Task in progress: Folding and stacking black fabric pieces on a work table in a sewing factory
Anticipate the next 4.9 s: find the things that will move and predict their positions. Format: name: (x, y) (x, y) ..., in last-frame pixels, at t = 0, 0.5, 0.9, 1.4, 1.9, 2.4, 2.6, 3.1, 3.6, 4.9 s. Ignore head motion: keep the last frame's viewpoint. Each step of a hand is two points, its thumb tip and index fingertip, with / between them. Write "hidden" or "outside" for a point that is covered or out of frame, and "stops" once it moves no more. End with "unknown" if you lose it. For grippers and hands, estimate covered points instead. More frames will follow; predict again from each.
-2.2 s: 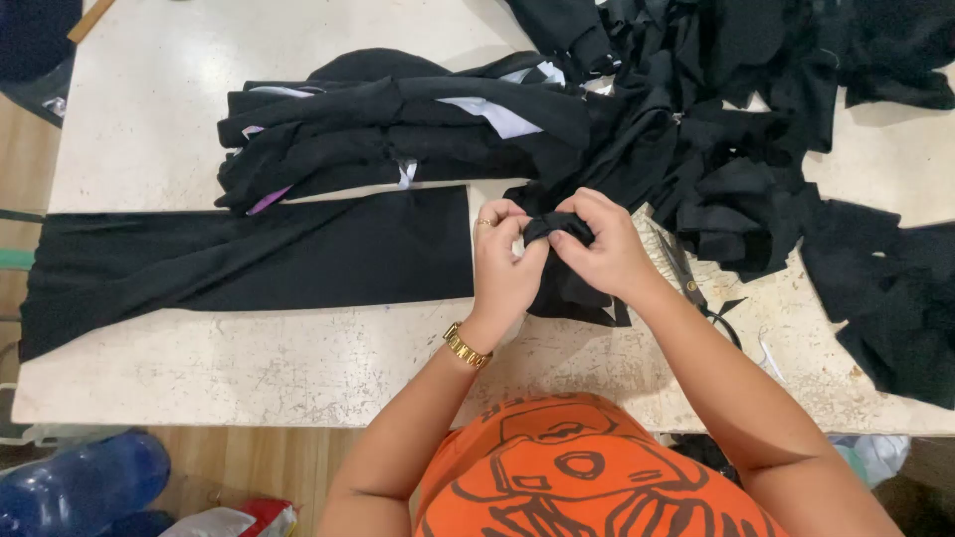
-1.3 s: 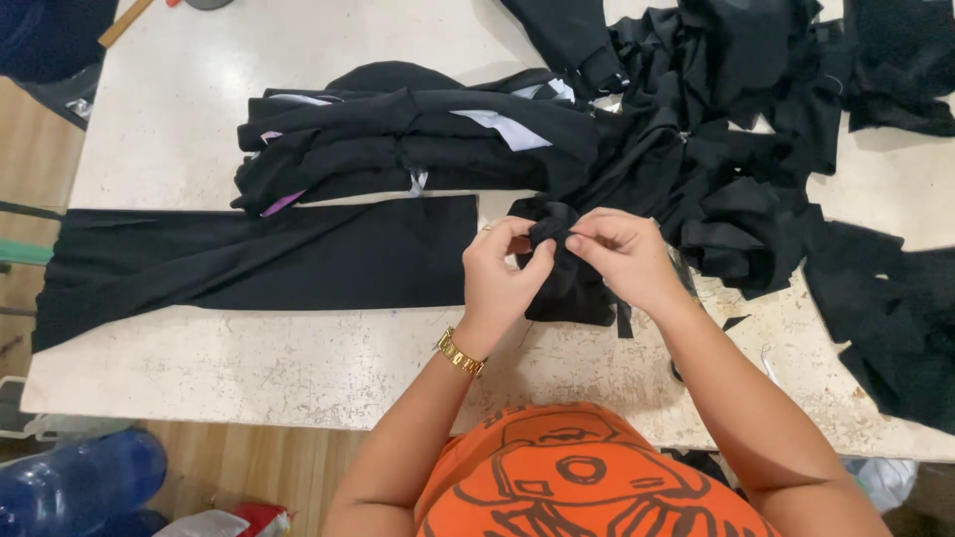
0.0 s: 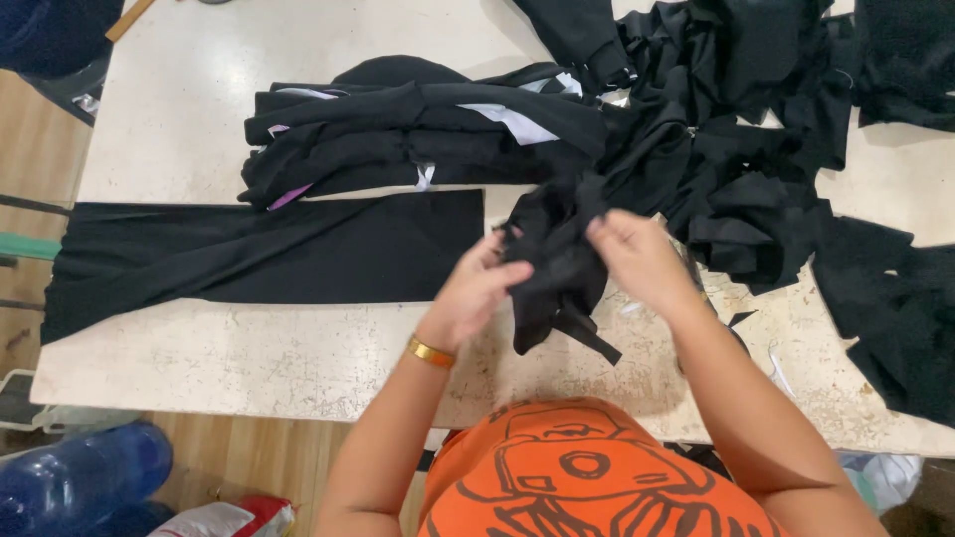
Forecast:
narrow black fabric strip: (555, 261) (510, 225) (481, 280) (488, 264) stops
large black fabric bundle with white patches: (425, 131) (425, 131) (425, 131) (407, 116) (402, 99) (395, 99) (391, 92) (396, 96) (377, 73) (466, 274)
left hand: (534, 269)/(525, 226) (322, 277)/(320, 292) (359, 298)/(332, 251) (473, 160)/(474, 176) (367, 146)/(372, 162) (356, 133)/(380, 168) (354, 110)/(375, 136) (397, 128)/(371, 170) (410, 102)/(360, 149) (456, 259)/(423, 220)
right hand: (594, 225)/(604, 253) (733, 162)/(728, 195) (572, 271)/(578, 245) (465, 58)/(479, 63) (451, 186)/(409, 87) (470, 162)/(421, 69) (469, 160)/(421, 64) (447, 59)/(461, 65) (442, 76)/(438, 91) (499, 296)/(518, 256)

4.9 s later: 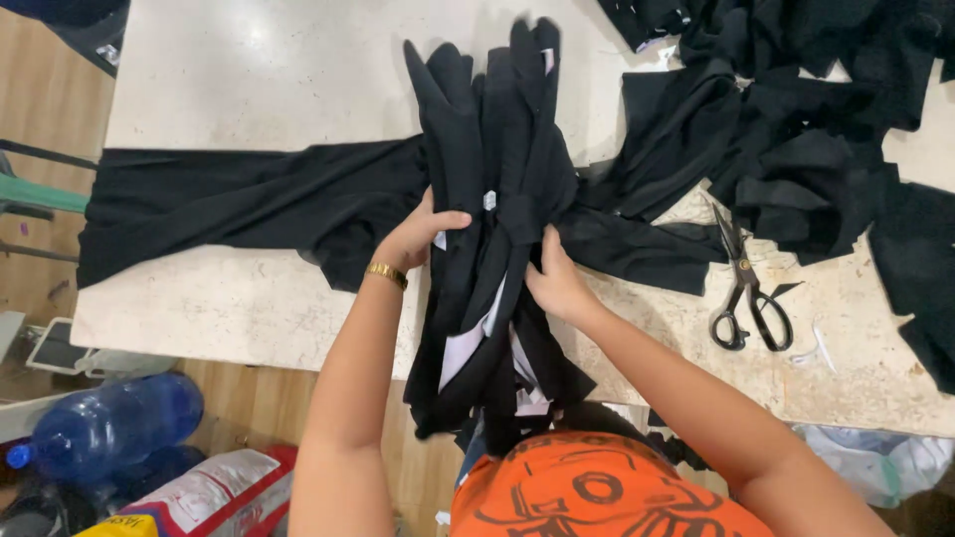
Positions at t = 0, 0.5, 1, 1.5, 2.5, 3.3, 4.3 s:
narrow black fabric strip: (604, 239) (606, 251) (563, 204) (492, 186) (525, 181) (523, 208) (530, 214)
large black fabric bundle with white patches: (492, 231) (489, 258) stops
left hand: (479, 218)/(445, 178) (342, 242)/(337, 224) (439, 190)/(440, 166) (459, 254)/(426, 145) (518, 205)/(519, 119) (520, 226)/(501, 220) (511, 198)/(495, 231)
right hand: (522, 259)/(544, 219) (683, 284)/(685, 267) (588, 198)/(568, 174) (507, 204)/(500, 180) (520, 172)/(520, 161) (504, 195)/(505, 203) (552, 236)/(552, 157)

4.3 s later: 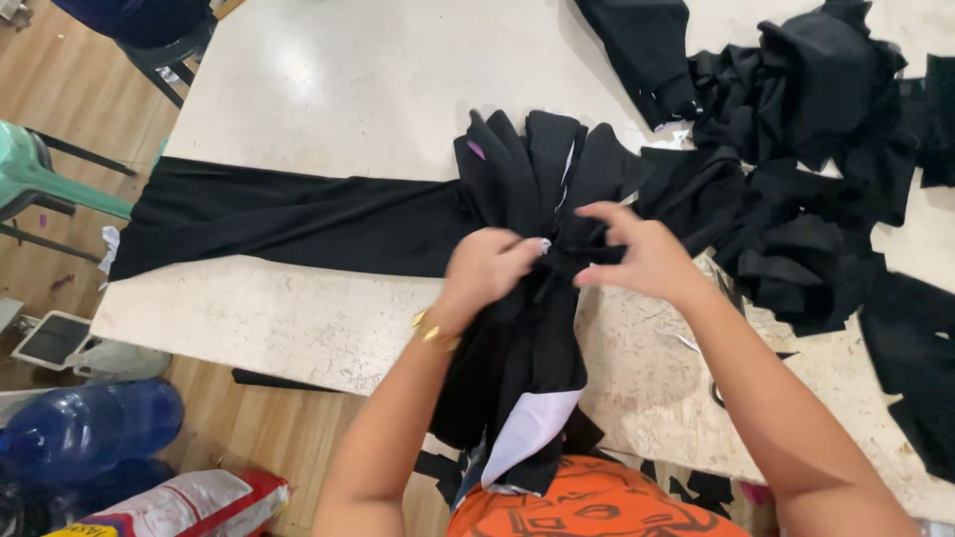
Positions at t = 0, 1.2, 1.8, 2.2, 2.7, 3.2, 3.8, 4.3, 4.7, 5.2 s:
narrow black fabric strip: (558, 260) (554, 273) (575, 243) (555, 240) (557, 235) (563, 265) (576, 242) (500, 113) outside outside
large black fabric bundle with white patches: (530, 291) (530, 291) (530, 291) (530, 291) (530, 291) (530, 291) (574, 277) (485, 152) outside outside
left hand: (545, 243)/(525, 270) (588, 256)/(579, 236) (579, 225)/(591, 225) (590, 262)/(593, 250) (573, 238)/(568, 236) (570, 272)/(549, 285) (559, 352)/(511, 317) (467, 259)/(423, 217) (368, 55)/(328, 3) (389, 91)/(355, 40)
right hand: (575, 282)/(583, 211) (565, 273)/(534, 257) (593, 247)/(605, 255) (594, 250)/(576, 205) (594, 238)/(577, 213) (600, 224)/(596, 225) (569, 328)/(571, 306) (500, 252)/(505, 215) (422, 134)/(431, 106) (537, 118)/(502, 111)

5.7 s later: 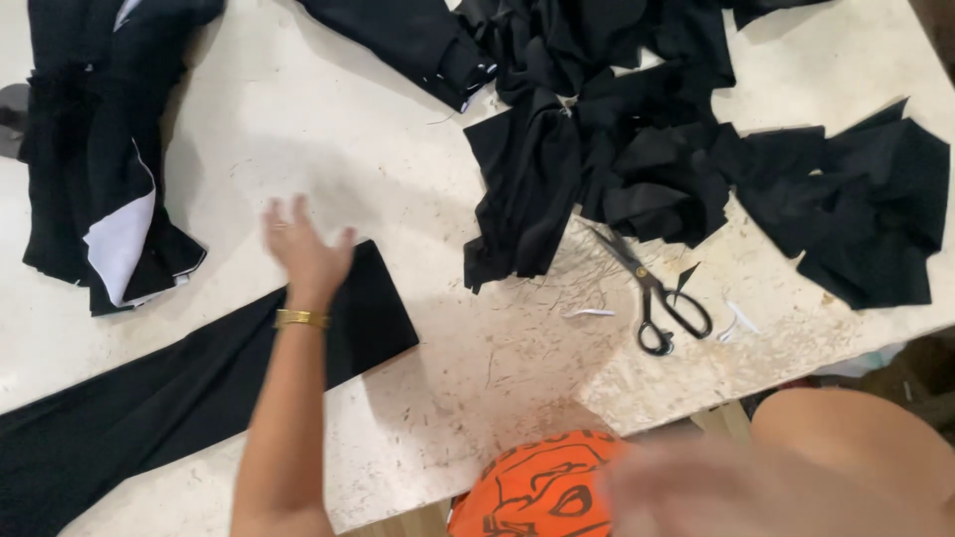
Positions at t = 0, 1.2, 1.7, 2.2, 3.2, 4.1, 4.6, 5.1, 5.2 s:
wide black fabric scrap: (522, 186) (516, 258) (529, 317) (464, 304) (469, 295) (567, 251) (563, 248) (460, 270) (461, 290)
left hand: (355, 236)/(304, 198) (402, 281)/(407, 264) (381, 309)/(387, 298) (324, 296)/(328, 284) (353, 385)/(337, 372) (526, 319)/(433, 230) (602, 403)/(608, 324) (330, 362)/(311, 320) (377, 387)/(343, 317)

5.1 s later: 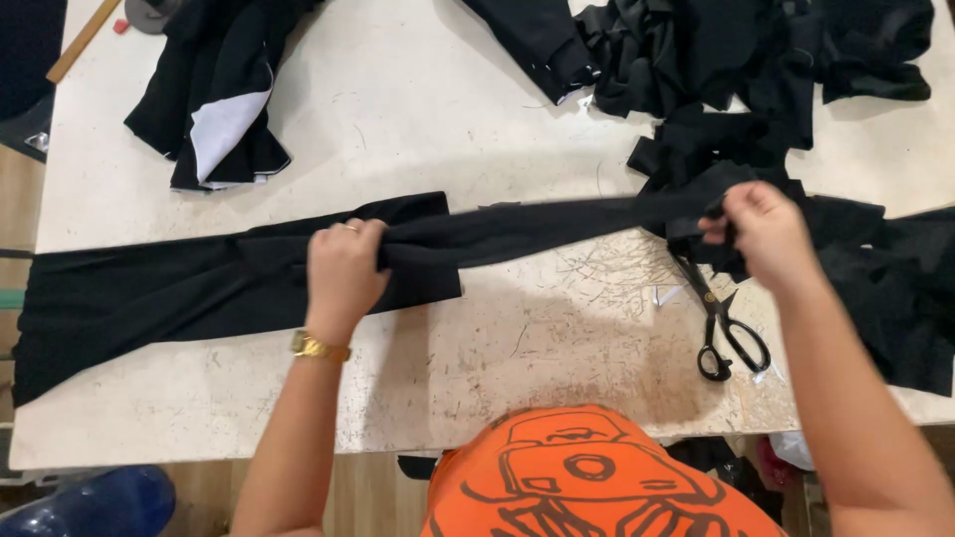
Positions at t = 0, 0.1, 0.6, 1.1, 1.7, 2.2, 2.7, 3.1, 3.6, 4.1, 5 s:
wide black fabric scrap: (522, 227) (512, 251) (487, 254) (478, 251) (478, 251) (478, 251) (478, 251) (478, 251) (478, 251) (478, 251) (444, 263)
small tapered stack of black fabric: (534, 37) (534, 37) (534, 37) outside outside (473, 16) (487, 62) (496, 199) (511, 258) (512, 271) (512, 271)
left hand: (383, 276)/(382, 229) (416, 314)/(406, 239) (436, 259)/(409, 214) (329, 306)/(310, 295) (417, 151)/(386, 128) (512, 74)/(477, 88) (509, 78)/(493, 88) (518, 224)/(494, 201) (525, 302)/(490, 274) (391, 285)/(371, 251) (464, 223)/(469, 200)
right hand: (729, 193)/(728, 202) (686, 227)/(691, 222) (580, 179)/(596, 130) (515, 74)/(527, 15) (495, 120)/(496, 68) (495, 102)/(522, 93) (505, 95)/(509, 99) (511, 252)/(515, 231) (529, 323)/(534, 284) (638, 284)/(637, 271) (593, 204)/(591, 199)

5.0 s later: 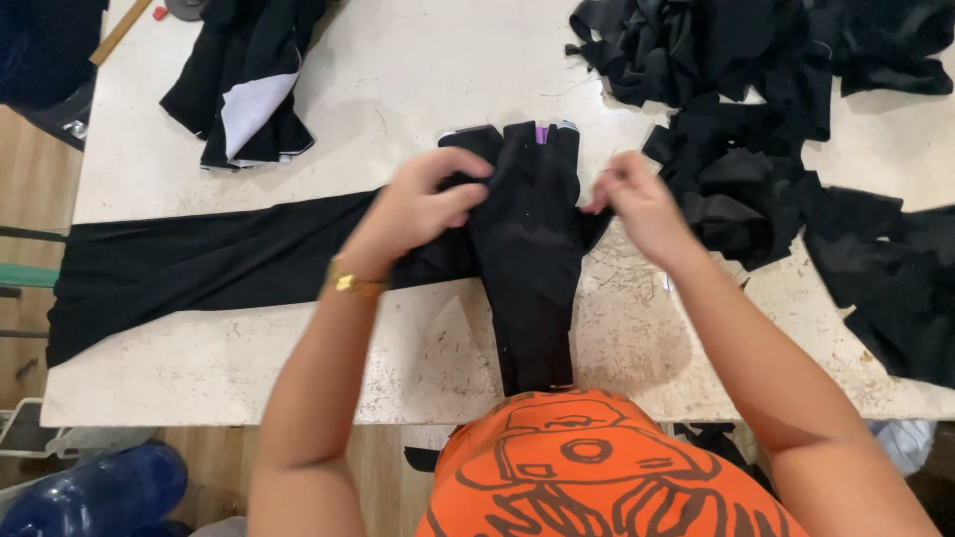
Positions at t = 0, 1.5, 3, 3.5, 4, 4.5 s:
wide black fabric scrap: (460, 231) (481, 207) (588, 226) (599, 229) (591, 216) (520, 224)
small tapered stack of black fabric: (527, 251) (527, 251) (518, 218) (515, 247) stops
left hand: (481, 189)/(486, 168) (443, 244)/(429, 238) (535, 294)/(525, 235) (497, 270)/(457, 217) (359, 218)/(349, 229) (567, 188)/(581, 162)
right hand: (606, 181)/(605, 176) (582, 140)/(570, 145) (641, 214)/(644, 207) (670, 248)/(671, 227) (704, 191)/(700, 195) (516, 234)/(516, 241)

